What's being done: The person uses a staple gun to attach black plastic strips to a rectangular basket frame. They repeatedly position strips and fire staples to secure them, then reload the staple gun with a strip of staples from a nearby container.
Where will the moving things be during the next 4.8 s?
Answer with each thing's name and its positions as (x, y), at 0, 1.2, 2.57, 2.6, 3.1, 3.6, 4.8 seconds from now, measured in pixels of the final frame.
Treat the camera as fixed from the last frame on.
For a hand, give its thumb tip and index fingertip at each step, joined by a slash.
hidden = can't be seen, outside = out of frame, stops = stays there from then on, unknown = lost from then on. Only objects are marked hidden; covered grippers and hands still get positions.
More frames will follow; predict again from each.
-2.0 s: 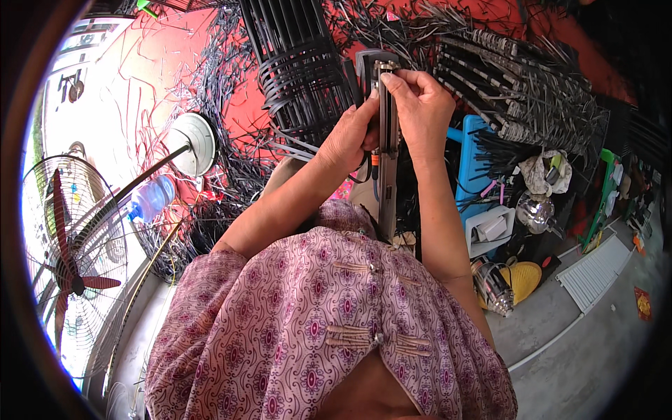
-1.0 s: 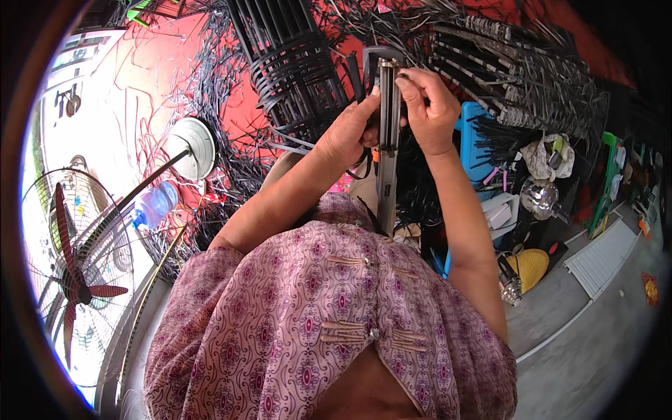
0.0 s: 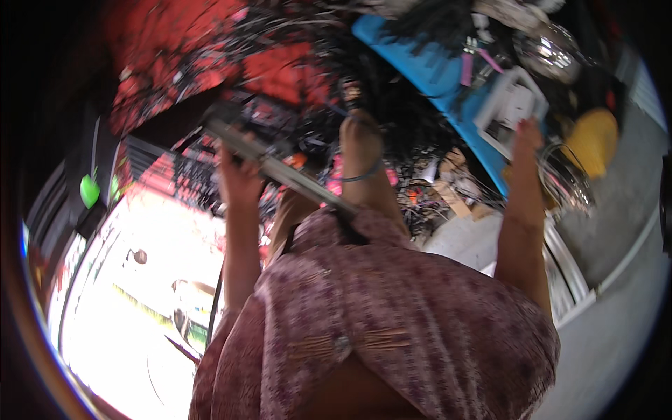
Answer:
gray pneumatic staple gun: (262, 163) (139, 307) (108, 357) (109, 357) (108, 355) (109, 364) (126, 341)
bunch of short black plastic strips: hidden (163, 313) (141, 360) (142, 360) (132, 358) (105, 330) (105, 291)
left hand: (220, 141)/(235, 129) (112, 306)/(114, 304) (153, 350)/(120, 361) (154, 350)/(120, 361) (153, 368)/(118, 354) (104, 343)/(94, 324) (102, 304)/(104, 304)
right hand: (519, 116)/(525, 118) (98, 306)/(86, 298) unknown

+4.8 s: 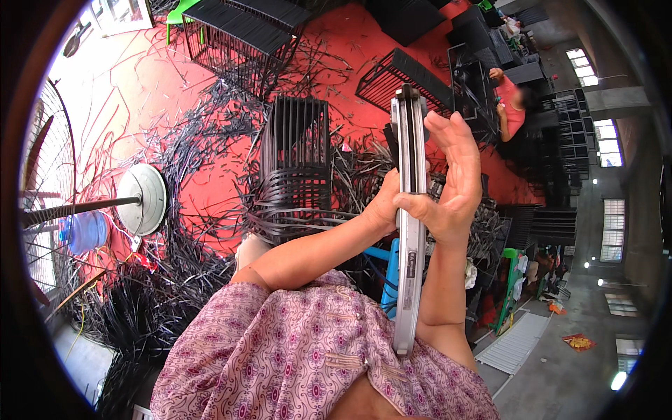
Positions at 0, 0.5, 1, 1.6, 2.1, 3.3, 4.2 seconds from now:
gray pneumatic staple gun: (411, 184) (420, 181) (428, 187) (399, 213) (382, 207) (429, 177) (488, 222)
bunch of short black plastic strips: (392, 147) (384, 158) (390, 166) (390, 213) (379, 213) (388, 140) (454, 143)
left hand: (419, 164)/(423, 173) (418, 179)/(424, 181) (427, 193)/(432, 190) (420, 226)/(426, 222) (405, 225)/(415, 223) (421, 168)/(418, 169) (473, 179)/(478, 179)
right hand: (392, 202)/(453, 118) (421, 104)/(438, 79) (430, 142)/(439, 106) (364, 202)/(384, 157) (341, 203)/(356, 156) (461, 158)/(486, 99) (500, 275)/(562, 215)

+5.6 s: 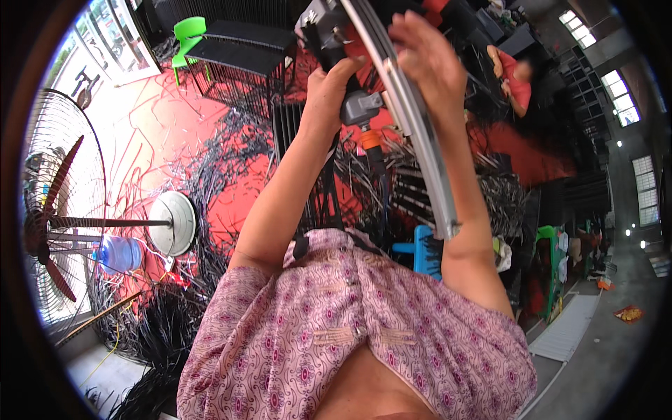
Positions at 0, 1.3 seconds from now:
gray pneumatic staple gun: (383, 94) (366, 89)
bunch of short black plastic strips: (317, 55) (339, 54)
left hand: (357, 62)/(360, 65) (372, 79)/(379, 71)
right hand: (403, 49)/(406, 20) (350, 97)/(390, 24)

